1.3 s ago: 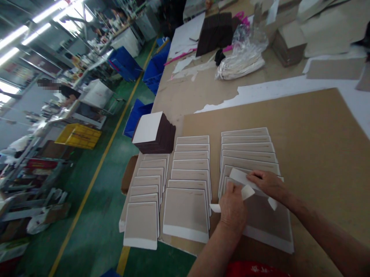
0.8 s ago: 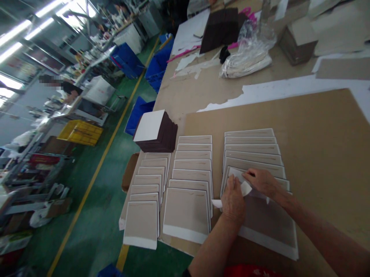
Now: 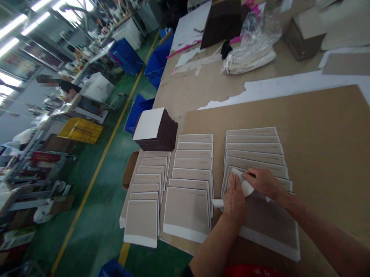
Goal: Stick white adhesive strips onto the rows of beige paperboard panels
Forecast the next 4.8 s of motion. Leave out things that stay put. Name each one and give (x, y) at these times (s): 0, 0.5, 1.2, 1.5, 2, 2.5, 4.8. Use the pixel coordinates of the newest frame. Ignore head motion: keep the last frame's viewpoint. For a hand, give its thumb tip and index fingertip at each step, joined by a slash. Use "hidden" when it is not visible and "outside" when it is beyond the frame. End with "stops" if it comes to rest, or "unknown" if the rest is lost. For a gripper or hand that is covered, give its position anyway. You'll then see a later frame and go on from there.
bundle of white adhesive strips: (246, 189) (245, 188) (246, 188) (244, 188) (245, 188) (244, 188) (231, 210)
white adhesive strip: (249, 182) (250, 185) (252, 186) (257, 184) (258, 182) (258, 182) (255, 178)
left hand: (238, 195)/(236, 175) (238, 195)/(235, 176) (237, 196)/(236, 175) (234, 195)/(235, 174) (232, 191)/(236, 176) (233, 190)/(236, 175) (223, 220)/(226, 201)
right hand: (243, 174)/(245, 180) (243, 173)/(244, 179) (243, 173)/(245, 178) (265, 186)/(264, 184) (282, 185)/(283, 185) (283, 183)/(288, 184) (292, 225)/(291, 220)

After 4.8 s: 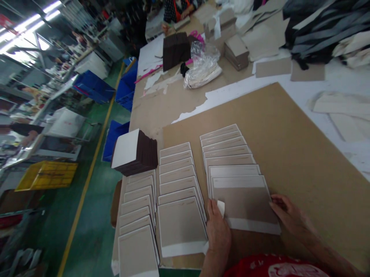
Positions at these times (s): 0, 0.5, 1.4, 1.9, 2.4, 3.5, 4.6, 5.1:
bundle of white adhesive strips: (221, 208) (221, 217) (210, 190) (218, 191) (216, 194) (218, 198) (214, 198) (214, 189)
white adhesive strip: (234, 172) (234, 172) (234, 171) (234, 172) (235, 174) (235, 176) (235, 181) (237, 184)
beige panel with dark brown back: (244, 204) (245, 214) (244, 216) (246, 217) (248, 220) (248, 221) (248, 225) (250, 224)
beige panel with dark brown back: (234, 171) (234, 171) (235, 176) (235, 176) (237, 179) (236, 180) (236, 186) (238, 188)
beige paperboard panel: (230, 160) (230, 160) (230, 160) (230, 160) (230, 160) (230, 160) (230, 160) (232, 169)
left hand: (216, 221)/(215, 201) (218, 231)/(215, 210) (210, 198)/(205, 186) (218, 201)/(211, 184) (217, 202)/(211, 189) (220, 206)/(214, 192) (215, 202)/(208, 191) (216, 194)/(209, 183)
right hand: (271, 203)/(271, 199) (269, 210)/(267, 207) (260, 180)/(261, 173) (256, 180)/(258, 170) (260, 179)/(260, 174) (256, 174)/(256, 173) (258, 173)/(259, 174) (251, 165)/(252, 165)

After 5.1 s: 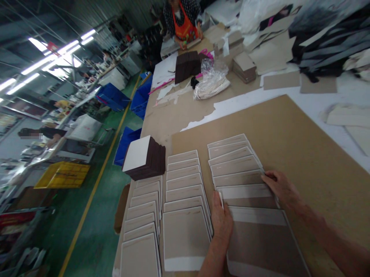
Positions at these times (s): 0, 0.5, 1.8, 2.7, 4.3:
bundle of white adhesive strips: (221, 199) (222, 200) (219, 205) (238, 212) (213, 189)
beige paperboard panel: (240, 178) (241, 180) (246, 187) stops
left hand: (223, 205)/(217, 192) (223, 206)/(218, 192) (224, 207)/(218, 196) (246, 210)/(249, 218) (215, 163)/(213, 165)
right hand: (262, 176)/(263, 176) (263, 177)/(268, 178) (256, 162)/(257, 160) (241, 199)/(243, 203) (246, 150)/(248, 149)

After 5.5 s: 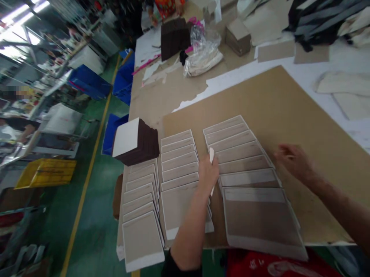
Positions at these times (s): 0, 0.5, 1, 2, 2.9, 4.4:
bundle of white adhesive strips: (212, 157) (231, 217) (228, 214) (272, 267) (224, 206) (218, 200)
beige panel with dark brown back: (260, 220) (264, 222) (268, 223) (246, 245) (267, 204) hidden
beige panel with dark brown back: (249, 181) (249, 181) (249, 181) (249, 181) hidden (255, 200)
left hand: (215, 159)/(216, 160) (234, 226)/(230, 216) (234, 224)/(230, 216) (287, 270)/(233, 231) (235, 206)/(231, 206) (228, 200)/(221, 197)
right hand: (275, 155)/(277, 149) (290, 218)/(291, 214) (285, 199)/(281, 190) (275, 241)/(294, 252) unknown

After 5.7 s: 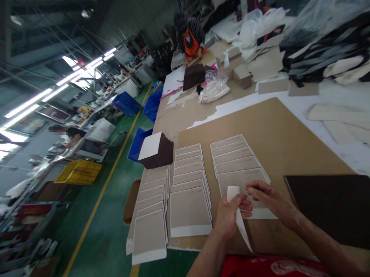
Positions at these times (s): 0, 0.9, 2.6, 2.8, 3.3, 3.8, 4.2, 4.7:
bundle of white adhesive strips: (235, 200) (224, 183) (221, 182) (219, 181) (217, 185) (228, 189) (235, 191) (235, 186)
white adhesive strip: hidden hidden (242, 175) (249, 190) (245, 197) (249, 181) (237, 178) (241, 179)
left hand: (243, 193)/(247, 198) (230, 181)/(231, 184) (230, 178)/(232, 183) (226, 180)/(229, 185) (227, 186)/(227, 192) unknown

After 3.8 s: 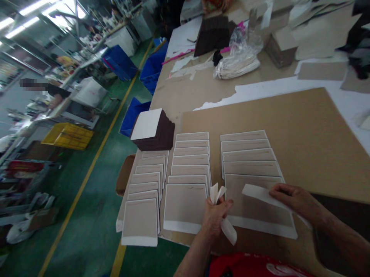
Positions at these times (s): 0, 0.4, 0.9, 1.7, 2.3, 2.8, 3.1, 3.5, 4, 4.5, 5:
bundle of white adhesive strips: (238, 199) (245, 201) (243, 192) (240, 192) (240, 191) (238, 190) (232, 189) (228, 196) (247, 188) (245, 185) (246, 191)
white adhesive strip: (270, 198) (251, 187) (253, 187) (258, 185) (254, 180) (252, 179) (254, 180) (252, 180) (258, 177) stops
beige paperboard panel: (257, 206) (257, 206) (257, 206) (257, 206) (257, 206) (257, 206) (259, 201) (258, 202) (265, 204) stops
right hand: (267, 194)/(272, 201) (247, 182)/(249, 188) (246, 179)/(248, 185) (274, 188)/(274, 187) (277, 180)/(281, 179) (268, 181)/(267, 179) (282, 180)/(280, 181) (289, 201)/(288, 198) (254, 179)/(252, 183) (250, 182)/(253, 181) (253, 178)/(257, 188)

